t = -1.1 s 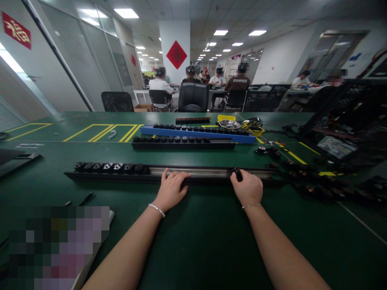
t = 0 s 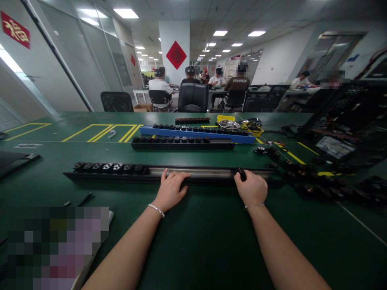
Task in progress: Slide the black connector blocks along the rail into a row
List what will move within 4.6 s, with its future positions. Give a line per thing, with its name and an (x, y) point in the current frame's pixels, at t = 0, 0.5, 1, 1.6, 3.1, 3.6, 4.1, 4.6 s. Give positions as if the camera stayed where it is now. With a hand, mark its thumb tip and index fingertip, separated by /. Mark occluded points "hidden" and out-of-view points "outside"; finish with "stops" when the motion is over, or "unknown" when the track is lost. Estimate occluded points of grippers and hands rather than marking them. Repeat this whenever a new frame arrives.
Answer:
black connector block: (241, 173) (244, 173) (248, 173) (255, 174) (264, 174) (266, 175) (270, 175) (273, 175)
right hand: (239, 173)/(241, 177) (241, 173)/(243, 176) (246, 174)/(248, 176) (252, 174)/(254, 175) (261, 173)/(263, 174) (263, 174)/(266, 174) (266, 175)/(270, 174) (269, 175)/(273, 174)

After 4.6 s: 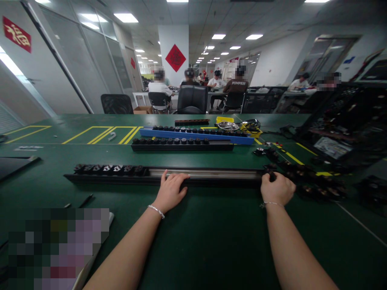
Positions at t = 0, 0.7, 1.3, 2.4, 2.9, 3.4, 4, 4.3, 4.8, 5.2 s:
black connector block: (272, 176) (276, 176) (280, 177) (292, 178) (298, 183) (298, 185) hidden hidden hidden hidden
left hand: (185, 187)/(190, 178) (185, 187)/(190, 178) (185, 187)/(190, 178) (185, 187)/(189, 178) (183, 184)/(186, 177) (146, 171)/(138, 165) (142, 171)/(135, 166) (143, 171)/(136, 167) (146, 171)/(140, 168) (148, 171)/(142, 169)
right hand: (268, 175)/(272, 174) (272, 176)/(275, 174) (276, 176)/(280, 174) (286, 176)/(292, 176) (290, 182)/(297, 181) (291, 186)/(296, 184) (253, 176)/(249, 173) (246, 177)/(243, 179) stops

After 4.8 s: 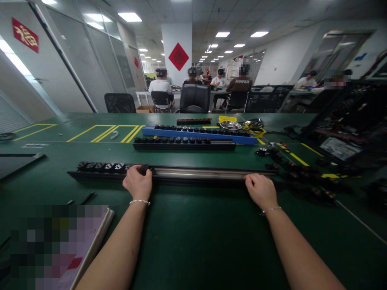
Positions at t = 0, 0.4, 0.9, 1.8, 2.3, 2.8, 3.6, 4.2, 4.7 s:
black connector block: (143, 169) (145, 169) (147, 170) (149, 170) (151, 170) (153, 170) (156, 170) (159, 170) (162, 170)
left hand: (147, 170)/(141, 167) (149, 170)/(143, 168) (151, 170)/(145, 168) (152, 170)/(147, 167) (155, 170)/(149, 170) (158, 170)/(152, 170) (161, 170)/(154, 170) (163, 170)/(157, 170) (165, 170)/(159, 170)

